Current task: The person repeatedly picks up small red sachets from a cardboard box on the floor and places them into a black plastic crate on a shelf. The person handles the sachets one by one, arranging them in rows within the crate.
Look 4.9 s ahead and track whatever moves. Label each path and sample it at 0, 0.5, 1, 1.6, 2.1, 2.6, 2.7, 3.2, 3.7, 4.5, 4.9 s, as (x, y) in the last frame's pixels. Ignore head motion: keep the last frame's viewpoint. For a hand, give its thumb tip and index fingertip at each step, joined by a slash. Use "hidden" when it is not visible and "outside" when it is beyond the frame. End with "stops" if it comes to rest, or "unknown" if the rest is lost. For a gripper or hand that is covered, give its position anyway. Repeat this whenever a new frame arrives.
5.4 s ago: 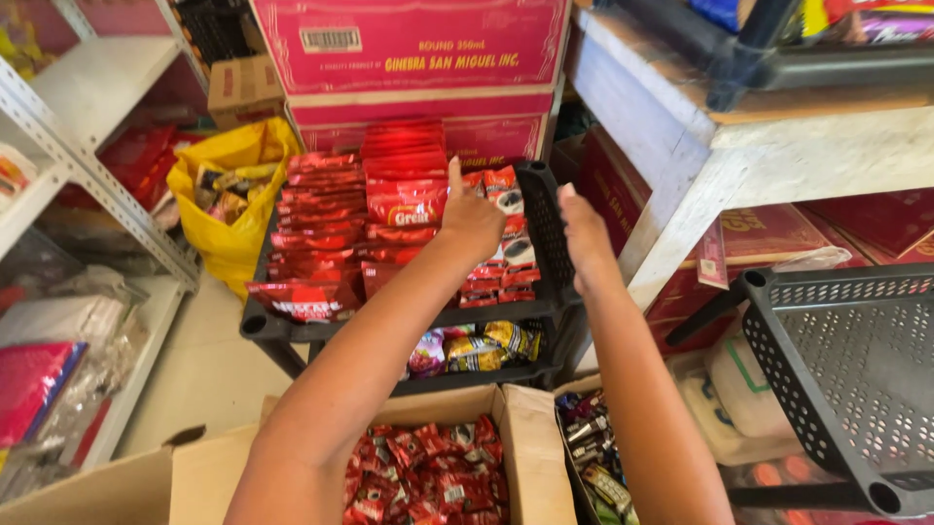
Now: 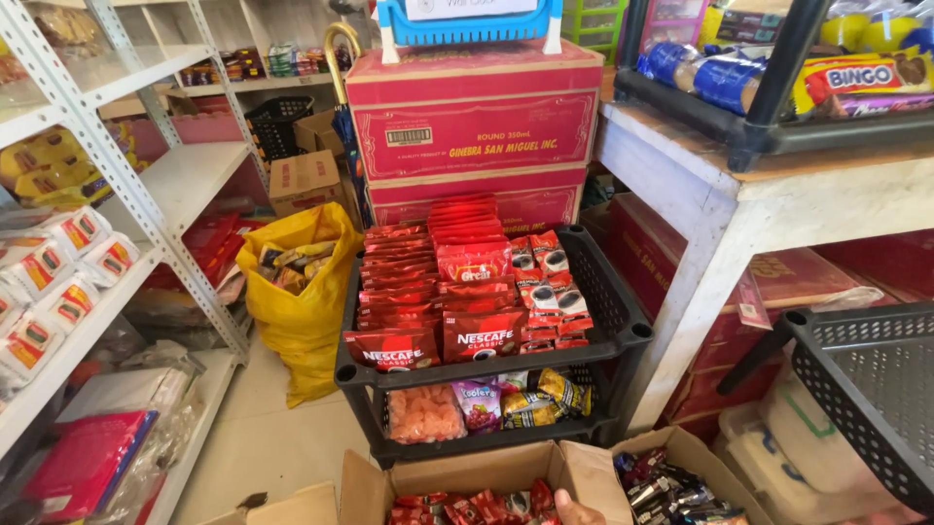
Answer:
red Great Taste coffee sachet: hidden hidden (524, 512) (502, 508) (485, 504) (491, 508) (491, 507) (490, 508) (487, 506) (490, 511) (485, 516)

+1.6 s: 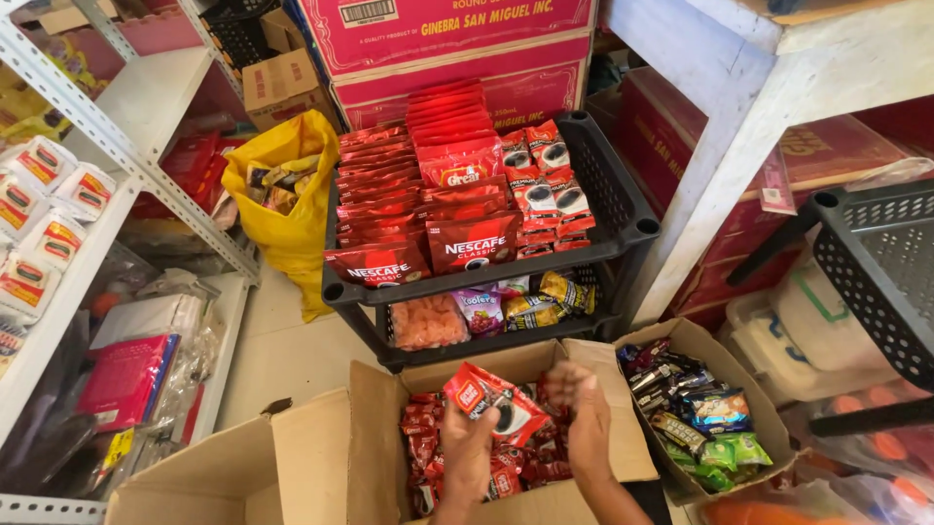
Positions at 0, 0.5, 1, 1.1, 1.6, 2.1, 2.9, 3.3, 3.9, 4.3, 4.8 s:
red Great Taste coffee sachet: (495, 404) (476, 403) (483, 405) (483, 405) (481, 406) (480, 403) (483, 407) stops
right hand: (589, 375)/(557, 374) (508, 415)/(508, 401) (510, 420)/(509, 397) (512, 420)/(509, 397) (505, 430)/(506, 400) (503, 432)/(505, 412) (503, 432)/(508, 411) (499, 436)/(504, 418) (496, 442)/(501, 426) (496, 442)/(500, 424) (504, 423)/(507, 404)

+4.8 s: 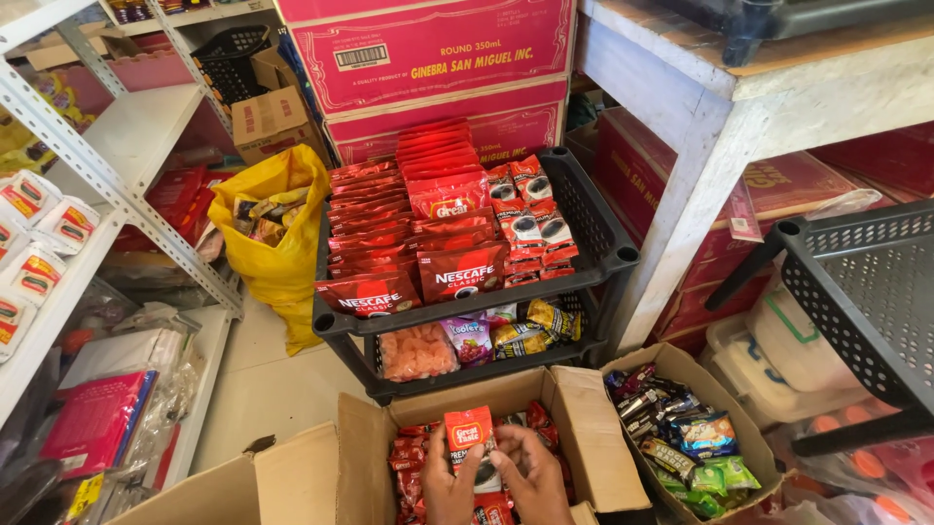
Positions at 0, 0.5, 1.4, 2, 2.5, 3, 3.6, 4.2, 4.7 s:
red Great Taste coffee sachet: (471, 445) (498, 447) (522, 436) (529, 434) (534, 432) (534, 430) (518, 441) (517, 441) (527, 439)
left hand: (478, 446)/(456, 417) (493, 441)/(476, 416) (512, 461)/(504, 433) (516, 468)/(504, 445) (519, 467)/(507, 443) (515, 462)/(510, 446) (493, 442)/(496, 459) (506, 452)/(494, 459) (507, 457)/(508, 448)
right hand: (494, 454)/(497, 434) (509, 429)/(505, 430) (542, 417)/(523, 420) (553, 413)/(536, 409) (557, 412)/(541, 407) (553, 413)/(536, 410) (528, 423)/(517, 418) (529, 422)/(519, 417) (537, 419)/(523, 416)

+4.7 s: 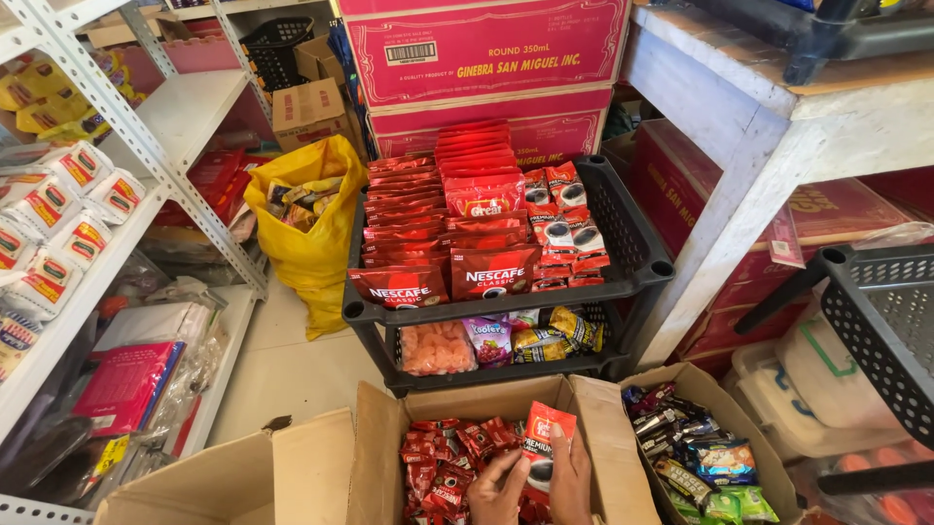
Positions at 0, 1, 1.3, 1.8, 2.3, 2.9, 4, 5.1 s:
red Great Taste coffee sachet: (546, 445) (537, 442) (561, 377) (618, 203) (595, 217) (596, 221) (585, 234) (585, 234)
left hand: (523, 460)/(525, 452) (523, 437)/(508, 422) (546, 374)/(535, 371) (596, 189)/(589, 207) (572, 211)/(567, 211) (582, 240)/(587, 208) (600, 274)/(605, 249) (468, 498)/(476, 499)
right hand: (558, 426)/(543, 422) (557, 421)/(553, 425) (586, 398)/(587, 392) (637, 208)/(632, 213) (602, 207)/(606, 216) (605, 207)/(606, 211) (642, 238)/(633, 240) (561, 475)/(549, 458)

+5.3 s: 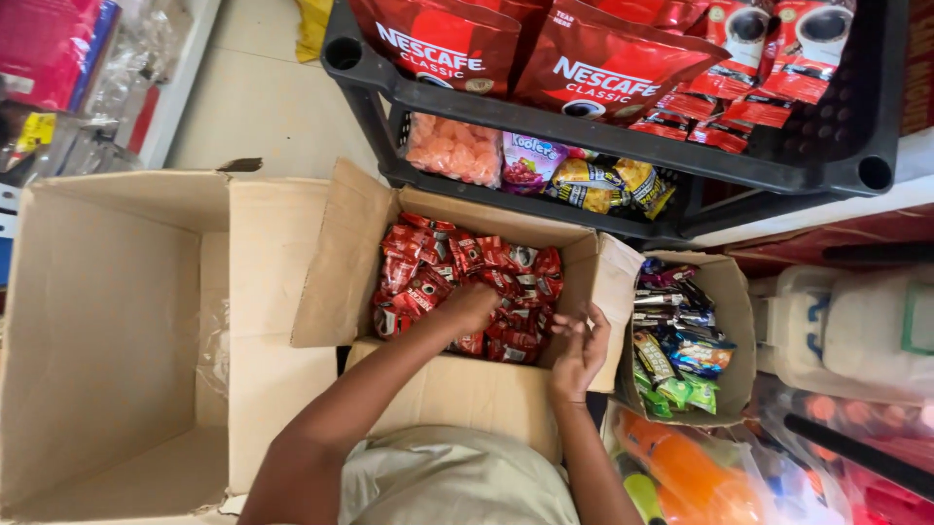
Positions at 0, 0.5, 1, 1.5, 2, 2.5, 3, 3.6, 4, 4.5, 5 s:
red Great Taste coffee sachet: hidden hidden (513, 326) (508, 317) (516, 345) (515, 343) (520, 361) (535, 382) (526, 397) (526, 402) (508, 413)
left hand: (482, 316)/(486, 316) (517, 333)/(514, 328) (477, 318)/(480, 319) (477, 334)/(477, 325) (485, 368)/(491, 341) (466, 361)/(467, 359) (474, 382)/(464, 387) (479, 398)/(454, 390) (484, 422)/(491, 384) (479, 419)/(479, 412) (463, 435)/(468, 433)
right hand: (579, 319)/(587, 300) (579, 321)/(588, 302) (589, 319)/(563, 300) (555, 309)/(542, 299) (580, 310)/(551, 309) (577, 306)/(555, 307) (589, 325)/(575, 339) (600, 377)/(600, 361) (583, 391)/(586, 382) (582, 384)/(584, 380) (520, 425)/(527, 407)

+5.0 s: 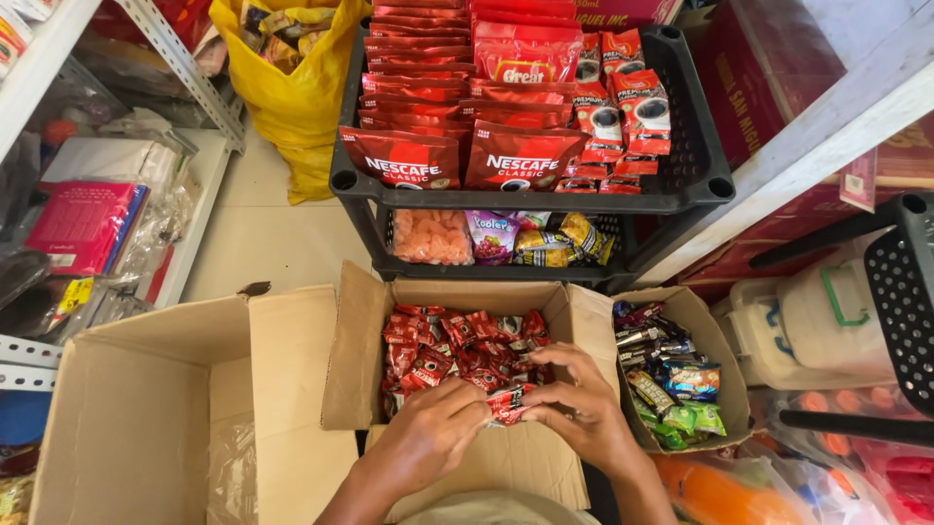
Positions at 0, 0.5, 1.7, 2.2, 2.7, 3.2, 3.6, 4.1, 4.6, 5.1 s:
red Great Taste coffee sachet: (509, 404) (514, 412) (468, 362) (477, 374) (475, 379) (476, 373) (469, 365) (473, 368) (500, 346) (503, 355)
left hand: (477, 424)/(480, 418) (483, 430)/(484, 421) (464, 354)/(465, 342) (489, 383)/(479, 354) (495, 391)/(468, 350) (493, 382)/(479, 348) (487, 365)/(469, 337) (490, 352)/(471, 331) (499, 360)/(477, 320) (510, 362)/(498, 325)
right hand: (524, 420)/(524, 400) (520, 439)/(520, 416) (503, 421)/(490, 414) (506, 399)/(512, 368) (509, 397)/(503, 378) (498, 397)/(501, 374) (480, 406)/(491, 385) (483, 413)/(498, 384) (504, 391)/(509, 380) (509, 394)/(516, 374)

